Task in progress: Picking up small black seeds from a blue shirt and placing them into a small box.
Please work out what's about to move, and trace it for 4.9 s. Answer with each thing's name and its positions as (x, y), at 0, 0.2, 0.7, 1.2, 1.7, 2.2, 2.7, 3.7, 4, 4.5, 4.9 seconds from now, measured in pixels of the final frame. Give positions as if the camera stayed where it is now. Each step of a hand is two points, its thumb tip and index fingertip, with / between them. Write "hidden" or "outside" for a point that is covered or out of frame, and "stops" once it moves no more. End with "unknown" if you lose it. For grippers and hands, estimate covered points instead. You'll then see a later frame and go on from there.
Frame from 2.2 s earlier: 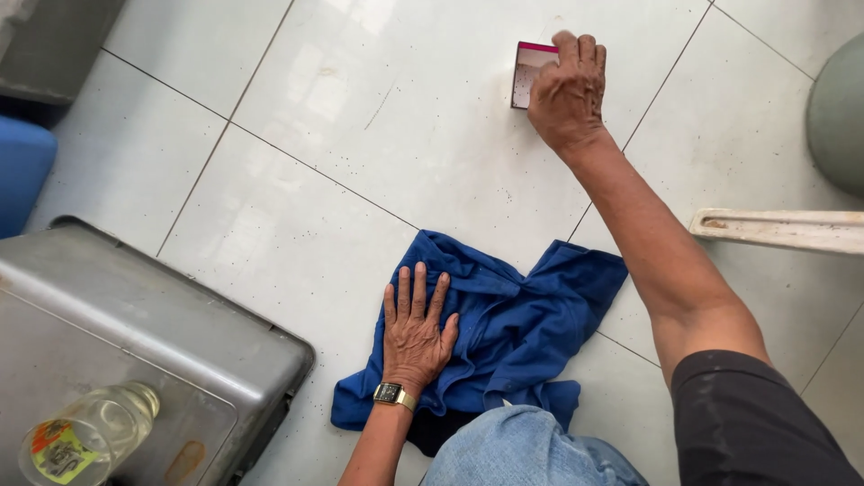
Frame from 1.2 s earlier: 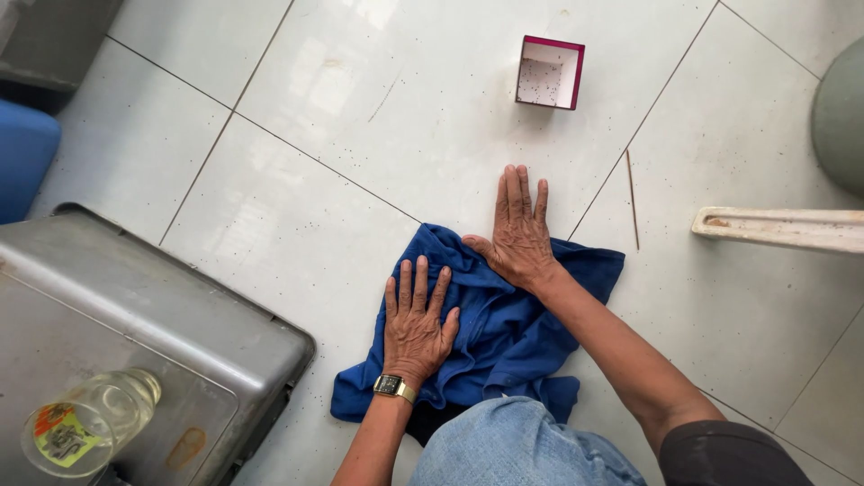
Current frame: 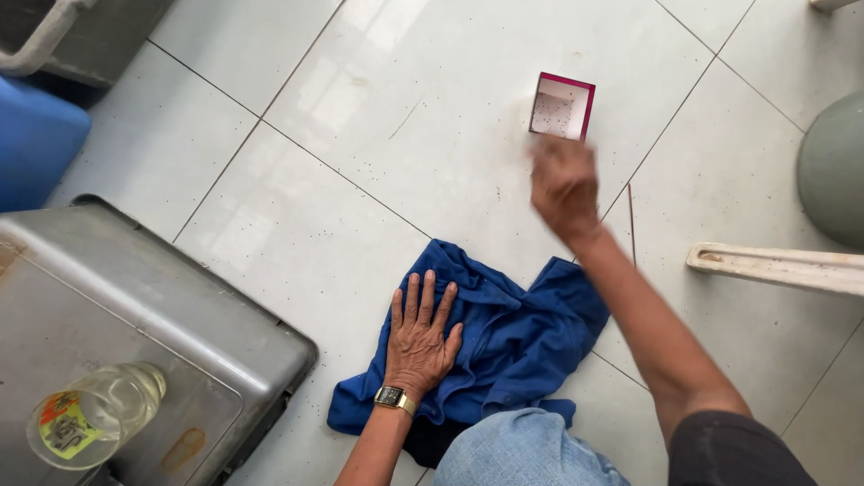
right hand: (541, 163)/(532, 151) (494, 224)/(498, 194) (482, 215)/(496, 190) (577, 102)/(576, 118) (482, 231)/(501, 182) (499, 236)/(511, 189) (572, 86)/(567, 87) (472, 258)/(479, 200) (580, 198)/(560, 177) (568, 88)/(559, 89) (544, 257)/(566, 222)

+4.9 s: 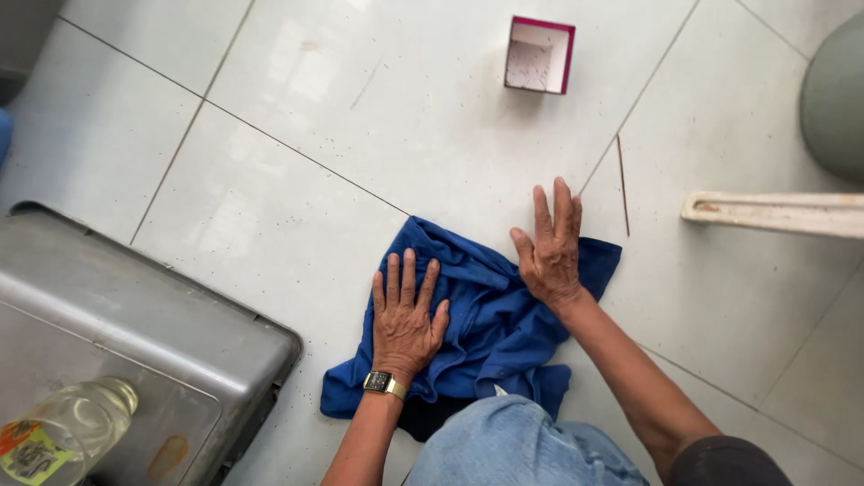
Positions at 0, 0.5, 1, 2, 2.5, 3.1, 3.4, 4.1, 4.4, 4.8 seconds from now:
right hand: (517, 227)/(538, 188) (481, 217)/(534, 166) (543, 203)/(599, 164) (493, 196)/(545, 155) (478, 232)/(524, 182) (464, 263)/(464, 202) (479, 260)/(455, 207) (361, 277)/(338, 209) (281, 241)/(270, 167) (304, 214)/(326, 134)

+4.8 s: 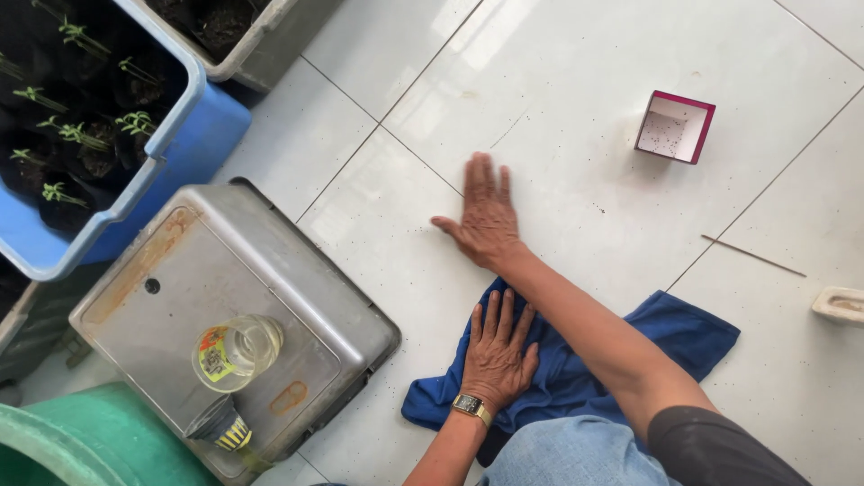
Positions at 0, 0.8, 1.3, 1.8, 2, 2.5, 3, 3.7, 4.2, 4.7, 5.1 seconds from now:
small magenta and white box: (675, 128) (675, 128) (675, 128) (675, 128) (675, 128) (675, 128) (675, 128) (675, 128) (675, 128) (701, 152) (742, 142)
left hand: (534, 347)/(529, 303) (536, 344)/(530, 299) (530, 347)/(527, 305) (532, 351)/(521, 309) (531, 353)/(513, 307) (533, 358)/(523, 311) stops
right hand: (430, 227)/(467, 164) (397, 192)/(431, 137) (507, 223)/(574, 181) (426, 334)/(401, 281) (399, 333)/(376, 285) (391, 302)/(398, 232) (453, 244)/(492, 189) (504, 225)/(560, 178) (514, 139)/(587, 114) (573, 216)/(623, 190) (599, 225)/(651, 181)

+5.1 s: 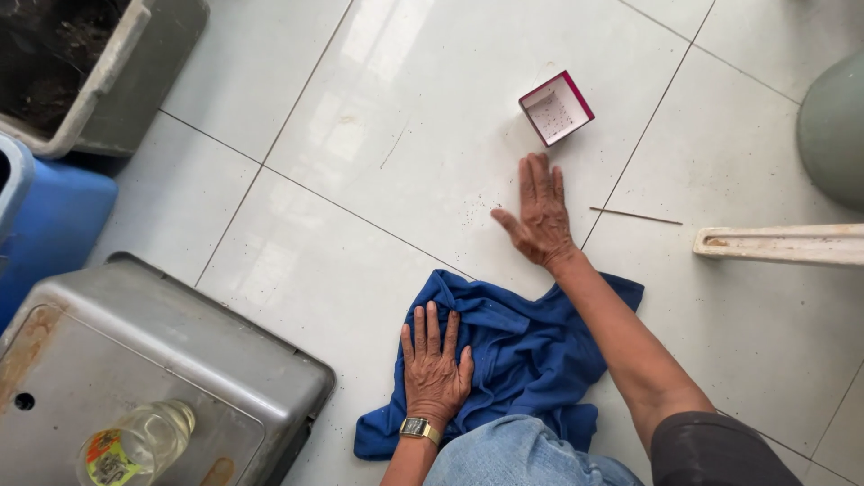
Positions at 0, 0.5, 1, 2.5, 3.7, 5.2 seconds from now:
blue shirt: (499, 359) (499, 359) (499, 359) (499, 359) (491, 358) (476, 347)
left hand: (468, 349)/(452, 310) (467, 345)/(451, 306) (459, 344)/(445, 304) (453, 344)/(438, 305) (518, 363)/(532, 327) (431, 356)/(403, 318)
right hand: (495, 208)/(528, 158) (487, 230)/(529, 183) (478, 262)/(516, 209) (493, 257)/(469, 210) (526, 278)/(488, 249) (468, 240)/(494, 184)

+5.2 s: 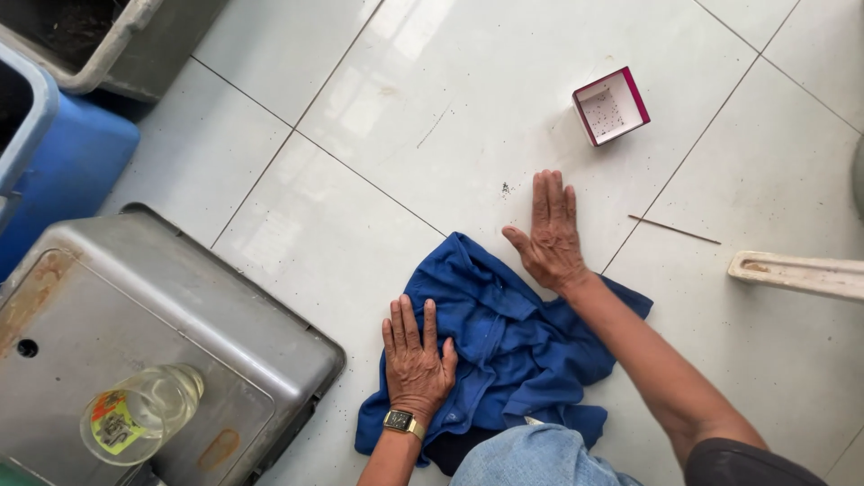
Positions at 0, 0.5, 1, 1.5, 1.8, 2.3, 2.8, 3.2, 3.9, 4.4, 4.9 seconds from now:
pinch of small black seeds: (505, 189) (505, 189) (508, 186) (511, 185) (513, 184) (517, 183) (530, 181) (632, 139) (627, 110) (605, 110) (605, 110)
right hand: (506, 230)/(542, 176) (497, 282)/(518, 221) (488, 248)/(507, 195) (471, 248)/(502, 186) (475, 242)/(504, 186) (512, 220)/(525, 172) (546, 195)/(528, 168) (644, 142)/(644, 121) (638, 102)/(622, 114) (534, 202)/(531, 184) (464, 220)/(484, 167)

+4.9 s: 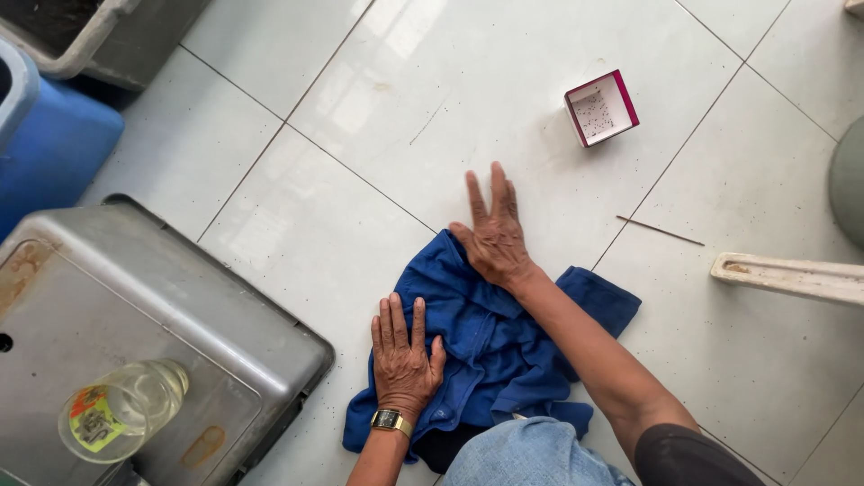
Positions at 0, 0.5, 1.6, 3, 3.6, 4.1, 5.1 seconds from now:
left hand: (438, 337)/(418, 297) (437, 337)/(415, 299) (437, 339)/(416, 299) (436, 339)/(414, 300) (434, 338)/(414, 298) (436, 337)/(414, 298) (477, 311)/(475, 267)
right hand: (453, 223)/(473, 171) (500, 191)/(498, 150) (617, 98)/(609, 86) (474, 225)/(491, 171) (527, 178)/(528, 139) (612, 98)/(604, 95) unknown

